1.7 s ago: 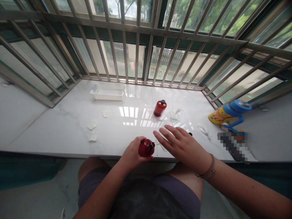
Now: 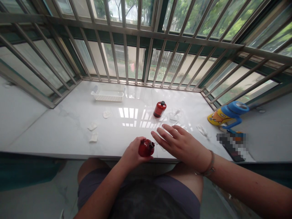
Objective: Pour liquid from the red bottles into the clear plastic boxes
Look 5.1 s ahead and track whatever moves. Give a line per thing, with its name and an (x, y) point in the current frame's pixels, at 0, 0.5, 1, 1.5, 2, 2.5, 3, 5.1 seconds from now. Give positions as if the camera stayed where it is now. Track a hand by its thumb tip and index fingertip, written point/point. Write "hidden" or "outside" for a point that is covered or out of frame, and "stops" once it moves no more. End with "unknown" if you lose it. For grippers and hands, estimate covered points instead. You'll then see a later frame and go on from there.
red bottle: (146, 148) (145, 148) (145, 148) (145, 148) (145, 148) (144, 149) (140, 147) (143, 139)
clear plastic box: hidden hidden hidden hidden hidden (156, 145) (167, 146) (172, 140)
left hand: (152, 158)/(146, 139) (152, 158)/(145, 139) (152, 158)/(146, 140) (152, 159)/(145, 140) (151, 158)/(145, 140) (151, 159)/(144, 140) (146, 154)/(138, 138) (184, 203)/(195, 194)
right hand: (164, 142)/(153, 134) (163, 142)/(152, 135) (162, 142)/(151, 135) (161, 143)/(150, 136) (159, 143)/(148, 136) (164, 146)/(153, 132) (162, 152)/(169, 136) (184, 135)/(183, 131)

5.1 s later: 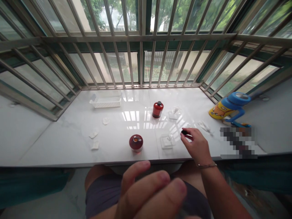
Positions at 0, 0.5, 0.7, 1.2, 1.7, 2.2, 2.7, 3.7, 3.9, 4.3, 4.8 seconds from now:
red bottle: (136, 144) (136, 142) (138, 143) (141, 144) stops
black bottle cap: (184, 132) (148, 141) (142, 141) stops
left hand: (180, 207)/(185, 198) (139, 147)/(133, 135) (139, 148)/(136, 135) (140, 149)/(139, 135) (140, 149)/(143, 138) (141, 149)/(140, 137) stops
right hand: (182, 134)/(182, 129) (149, 145)/(146, 141) (143, 145)/(139, 138) (142, 145)/(141, 140) (142, 146)/(145, 133) (144, 144)/(144, 136) (140, 150)/(145, 135) (143, 148)/(146, 135) (143, 148)/(146, 137) (143, 144)/(145, 139) (142, 149)/(148, 139)

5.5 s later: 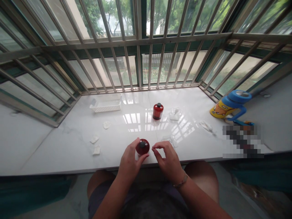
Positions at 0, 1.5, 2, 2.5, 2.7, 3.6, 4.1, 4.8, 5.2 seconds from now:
white pump head with tube: (204, 125) (204, 125) (204, 125) (204, 125) (204, 125) (204, 125) (202, 131) (195, 145) (181, 138)
left hand: (146, 154)/(139, 140) (144, 169)/(132, 146) (122, 191)/(129, 152) (130, 210)/(154, 171) (133, 193)/(154, 174) (174, 166)/(173, 145) stops
right hand: (156, 149)/(155, 149) (160, 166)/(159, 159) (154, 203)/(145, 173) (146, 184)/(153, 167) (171, 150)/(171, 150) (205, 127)/(209, 127) (197, 133)/(201, 131) (186, 146)/(186, 141) (177, 141)/(178, 128)

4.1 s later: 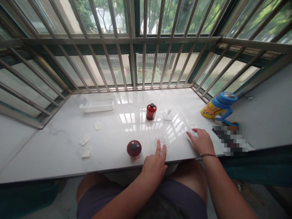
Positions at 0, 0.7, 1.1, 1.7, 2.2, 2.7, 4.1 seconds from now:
clear plastic box: (161, 145) (161, 145) (161, 145) (161, 145) (161, 145) (161, 145) (177, 127)
white pump head with tube: (193, 131) (185, 147) (171, 140) (165, 141) (165, 141) (165, 141) (180, 122)
left hand: (166, 167)/(164, 146) (165, 167)/(165, 146) (164, 167)/(165, 146) (164, 167)/(165, 146) (163, 166)/(165, 146) (163, 166)/(165, 146) (137, 157)/(124, 140)
right hand: (189, 133)/(193, 131) (178, 147)/(177, 142) (169, 142)/(170, 129) (166, 144)/(173, 133) (176, 140)/(173, 134) (174, 140)/(173, 137) (179, 122)/(185, 119)

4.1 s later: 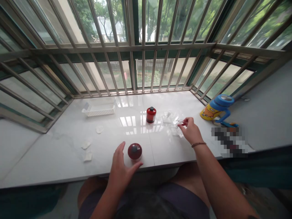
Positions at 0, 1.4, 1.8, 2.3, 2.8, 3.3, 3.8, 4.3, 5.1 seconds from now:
white tissue: hidden (194, 132) (160, 142) (195, 133) (168, 131) (162, 127) (192, 134) (181, 134) (178, 150)
left hand: (138, 160)/(125, 143) (140, 148)/(137, 145) (119, 166)/(118, 171) (113, 165)/(114, 171) (115, 165)/(115, 172) stops
right hand: (179, 124)/(185, 122) (194, 132)/(191, 133) (165, 147)/(160, 143) (199, 135)/(193, 132) (169, 135)/(165, 132) (164, 131)/(161, 129) (196, 137)/(189, 133) (185, 138)/(179, 133) (185, 156)/(177, 150)

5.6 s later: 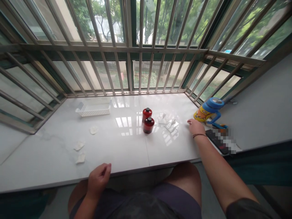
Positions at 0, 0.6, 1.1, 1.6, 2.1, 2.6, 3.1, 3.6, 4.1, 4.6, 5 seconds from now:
red bottle: (148, 126) (148, 126) (148, 126) (148, 126) (148, 126) (148, 126) (148, 126) (147, 126) (150, 116) (147, 116) (147, 116)
red bottle: (147, 114) (147, 114) (138, 117) (120, 143) stops
clear plastic box: (163, 119) (163, 119) (163, 119) (163, 119) (162, 120) (161, 117) (144, 145) stops
black bottle cap: (150, 120) (150, 120) (150, 120) (150, 120) (150, 120) (150, 120) (150, 120) (149, 120) (151, 110) (148, 110) (148, 110)
right hand: (191, 123)/(188, 122) (149, 110)/(150, 108) (136, 112)/(140, 113) (117, 140)/(121, 139) (159, 111)/(161, 111) (166, 112)/(169, 112) (146, 141)/(147, 140) (148, 121)/(149, 119) (150, 110)/(151, 109) (161, 111)/(165, 108) (171, 117)/(171, 118)

